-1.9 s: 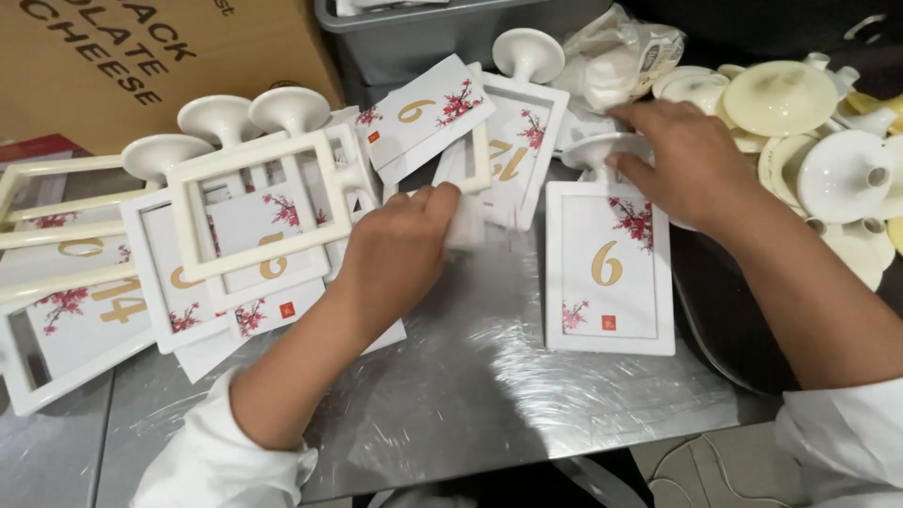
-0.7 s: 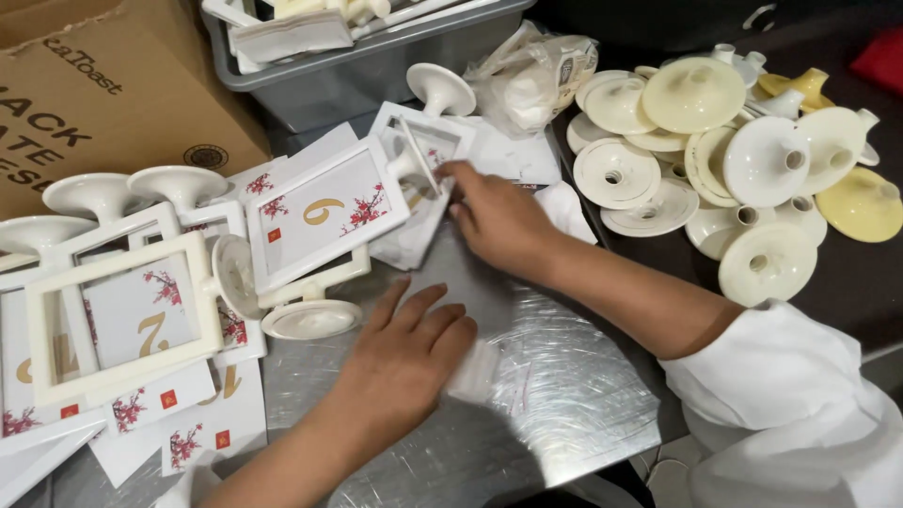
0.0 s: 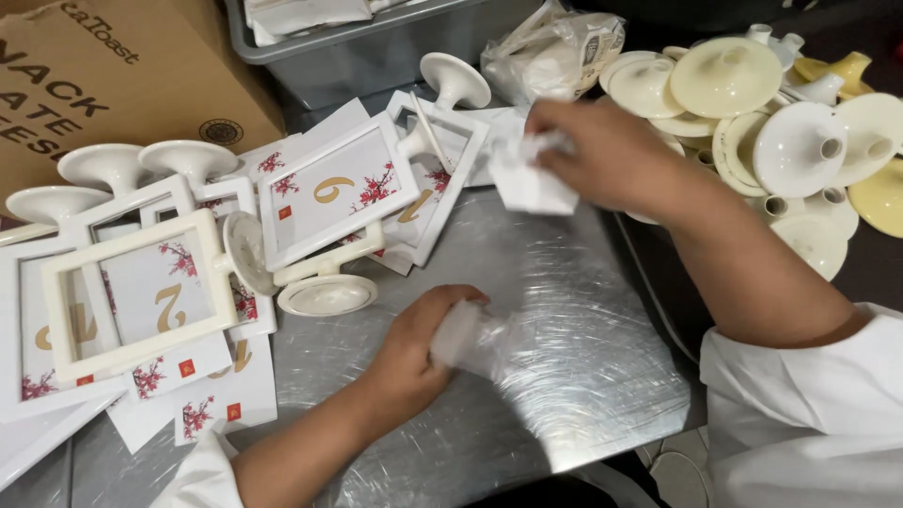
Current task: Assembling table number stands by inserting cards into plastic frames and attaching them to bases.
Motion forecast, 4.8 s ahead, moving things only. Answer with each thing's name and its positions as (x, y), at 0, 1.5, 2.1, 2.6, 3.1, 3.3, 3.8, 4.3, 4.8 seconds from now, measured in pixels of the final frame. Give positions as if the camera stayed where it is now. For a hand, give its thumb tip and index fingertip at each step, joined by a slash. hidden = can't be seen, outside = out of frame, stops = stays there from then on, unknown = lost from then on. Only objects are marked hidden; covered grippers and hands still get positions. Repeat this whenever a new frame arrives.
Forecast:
small clear plastic packet: (474, 340) (421, 312) (418, 311) (411, 318) (423, 313) (493, 301) (500, 279) (529, 253) (549, 270)
crumpled white tissue: (531, 172) (518, 229) stops
glossy white stand base: hidden (797, 133) (694, 238) stops
left hand: (456, 341)/(481, 301) (431, 276)/(436, 272) (424, 275)/(431, 268) (415, 278)/(422, 273) (421, 279)/(438, 258) (498, 278)/(516, 218) (513, 255)/(531, 207) (542, 258)/(506, 196) (503, 255)/(531, 242)
right hand: (538, 160)/(529, 143) (809, 142)/(806, 126) (756, 168)/(746, 147) outside outside (668, 201)/(630, 134) (504, 270)/(500, 267) (523, 248)/(512, 229) (579, 215)/(517, 214)

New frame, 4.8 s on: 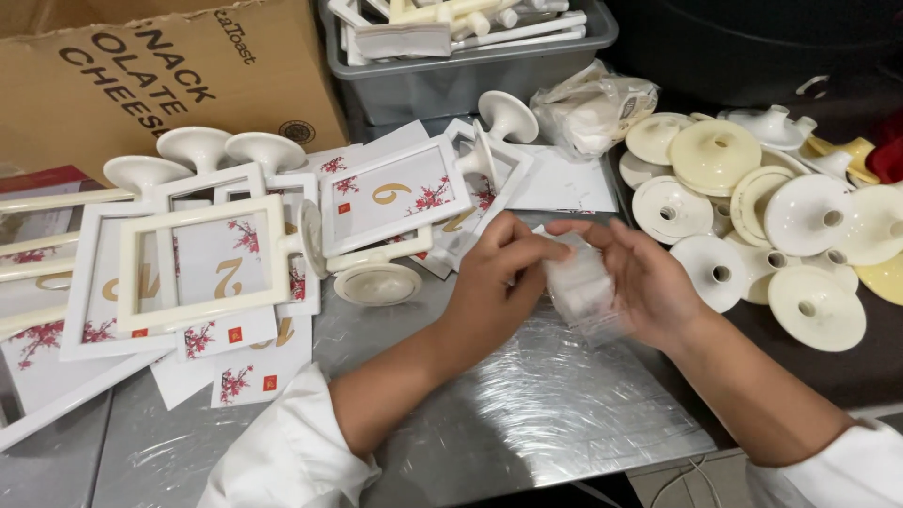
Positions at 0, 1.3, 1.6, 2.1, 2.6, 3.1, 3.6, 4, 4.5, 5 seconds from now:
small clear plastic packet: (580, 282) (560, 273) (556, 267) (630, 256) outside outside hidden hidden hidden outside
left hand: (541, 264)/(569, 253) (524, 267)/(568, 235) (550, 274)/(545, 244) (608, 275)/(606, 251) (588, 285)/(582, 244) (549, 294)/(544, 254) (544, 301)/(546, 282) (543, 302)/(546, 292) (591, 288)/(592, 270) (513, 81)/(503, 59)
right hand: (612, 237)/(553, 234) (548, 279)/(542, 247) (543, 273)/(544, 242) (618, 271)/(623, 240) outside outside (878, 79)/(875, 72) (860, 86)/(893, 59) unknown

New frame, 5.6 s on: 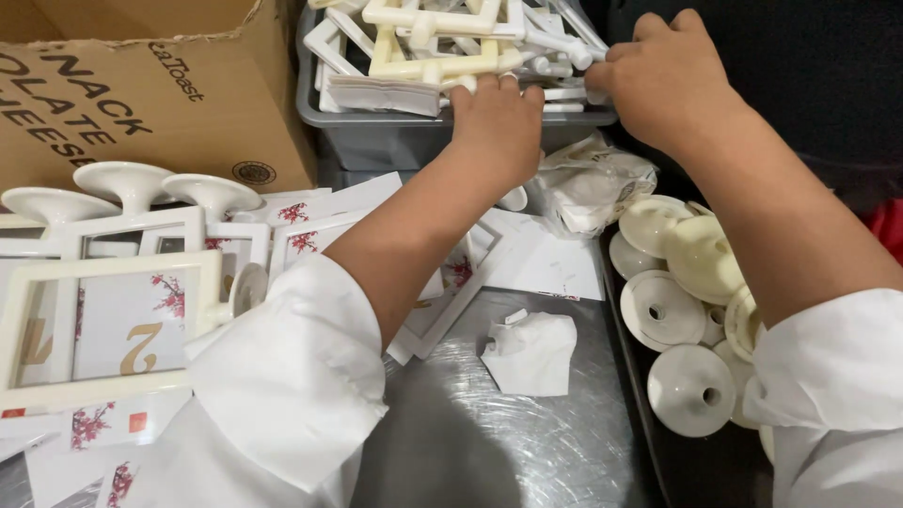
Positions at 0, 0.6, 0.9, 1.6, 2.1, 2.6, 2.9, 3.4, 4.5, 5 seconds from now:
white rectangular plastic frame: (310, 243) (310, 243) (310, 243) (310, 243) (310, 243) (310, 243) (380, 234) (440, 185) (302, 166) (307, 169)
floral card with gold number 9: (308, 246) (308, 246) (308, 246) (308, 246) (308, 246) (308, 246) (378, 234) (430, 184) (304, 179) (308, 180)
round white stand base: (475, 230) (475, 230) (475, 230) (475, 230) (475, 230) (475, 230) (474, 211) (537, 167) (425, 216) (427, 190)
small clear plastic packet: (598, 87) (592, 105) (585, 87) (563, 96) hidden hidden hidden hidden hidden hidden
left hand: (541, 152)/(528, 100) (522, 144)/(526, 126) (532, 138)/(516, 114) (542, 133)/(523, 95) (527, 156)/(510, 121) (349, 278)/(333, 223) (338, 280)/(332, 234) (351, 333)/(346, 201) (125, 145)/(171, 185) (161, 147)/(221, 160)
right hand: (631, 89)/(604, 90) (632, 105)/(587, 103) (601, 87)/(580, 75) (581, 102)/(557, 88) (580, 119)/(554, 97) (455, 195)/(467, 136) (438, 224)/(454, 177) (537, 126)/(514, 127) (443, 147)/(410, 117) (395, 227)/(412, 133)

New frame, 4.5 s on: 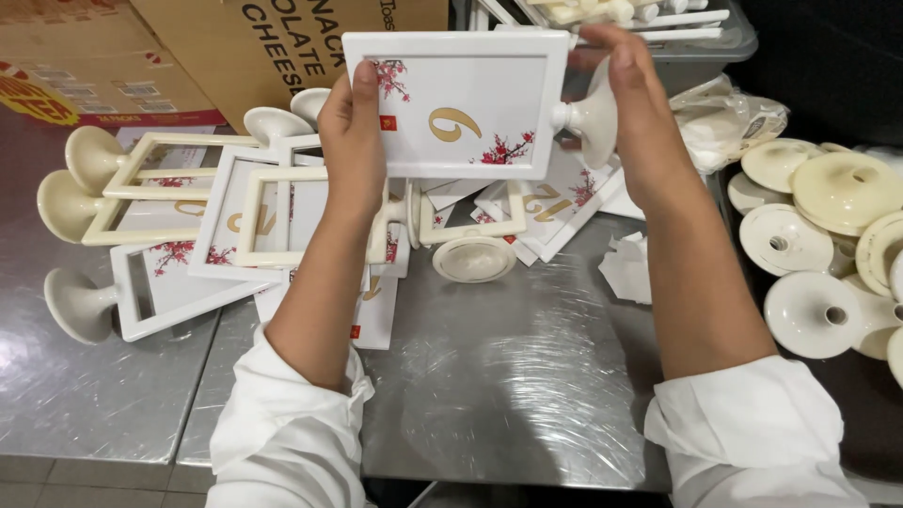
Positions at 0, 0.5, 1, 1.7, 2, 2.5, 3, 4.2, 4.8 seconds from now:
white rectangular plastic frame: (454, 106) (452, 112) (463, 114) (455, 122) (452, 119) (488, 124) (646, 120) (595, 117) (599, 108)
floral card with gold number 9: (454, 117) (452, 122) (460, 125) (453, 131) (450, 129) (483, 135) (638, 140) (578, 129) (583, 122)
round white stand base: (597, 114) (596, 96) (596, 127) (592, 140) (568, 178) (558, 198) stops
left hand: (363, 67)/(379, 104) (368, 79)/(398, 96) (372, 70)/(393, 103) (371, 78)/(390, 111) (366, 77)/(392, 106) (397, 83)/(423, 108) (532, 162)/(530, 144) (518, 146)/(516, 130) (493, 133)/(491, 153)
right hand: (621, 54)/(576, 44) (556, 136)/(584, 52) (613, 103)/(585, 85) (584, 127)/(578, 84) (572, 162)/(558, 134) (572, 99)/(562, 105) (747, 21)/(779, 14) (710, 15)/(720, 17) (717, 14)/(735, 23)

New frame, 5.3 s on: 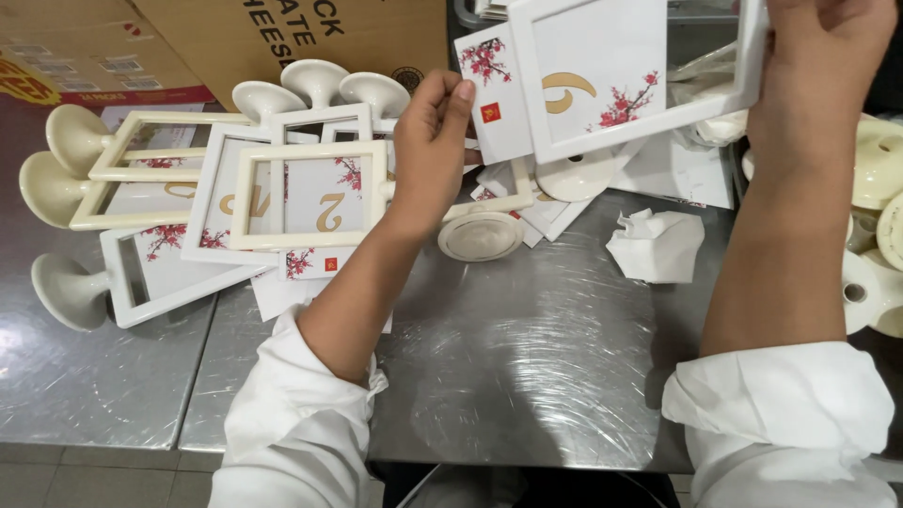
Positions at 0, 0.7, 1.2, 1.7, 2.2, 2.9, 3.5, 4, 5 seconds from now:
white rectangular plastic frame: (613, 69) (616, 58) (731, 39) (623, 56) (511, 72) (552, 50) (536, 90) (562, 152) (537, 338)
floral card with gold number 9: (562, 87) (506, 71) (414, 52) (468, 117) (478, 130) (478, 130) (478, 130) (478, 130) (465, 137)
left hand: (468, 88)/(471, 109) (436, 74)/(427, 58) (354, 61)/(345, 44) (423, 80)/(412, 42) (399, 46)/(438, 50) (393, 40)/(433, 14) (431, 73)/(408, 35) (491, 100)/(487, 45) (425, 159)/(402, 142)

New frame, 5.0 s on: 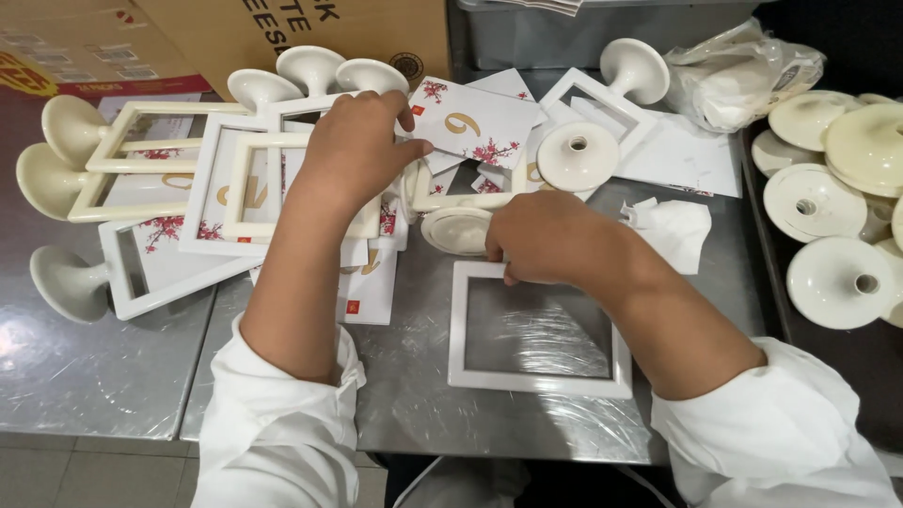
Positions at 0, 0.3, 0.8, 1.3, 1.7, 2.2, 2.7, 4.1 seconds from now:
white frame with round base: (583, 141) (583, 141) (580, 142) (596, 134) (637, 88) (663, 57) (693, 23) (564, 98)
floral card with gold number 12: (538, 175) (538, 175) (538, 175) (559, 177) (606, 138) (605, 165) (603, 188) (603, 188)
left hand: (427, 148)/(403, 130) (418, 149)/(400, 136) (403, 156)/(410, 143) (407, 153)/(410, 145) (436, 144)/(413, 134) (472, 127)/(454, 115) (510, 116)/(507, 89) (496, 272)/(503, 88)
right hand: (518, 277)/(508, 267) (529, 250)/(518, 250) (623, 113)/(637, 108) (661, 81)/(665, 75) (738, 20)/(745, 9) unknown

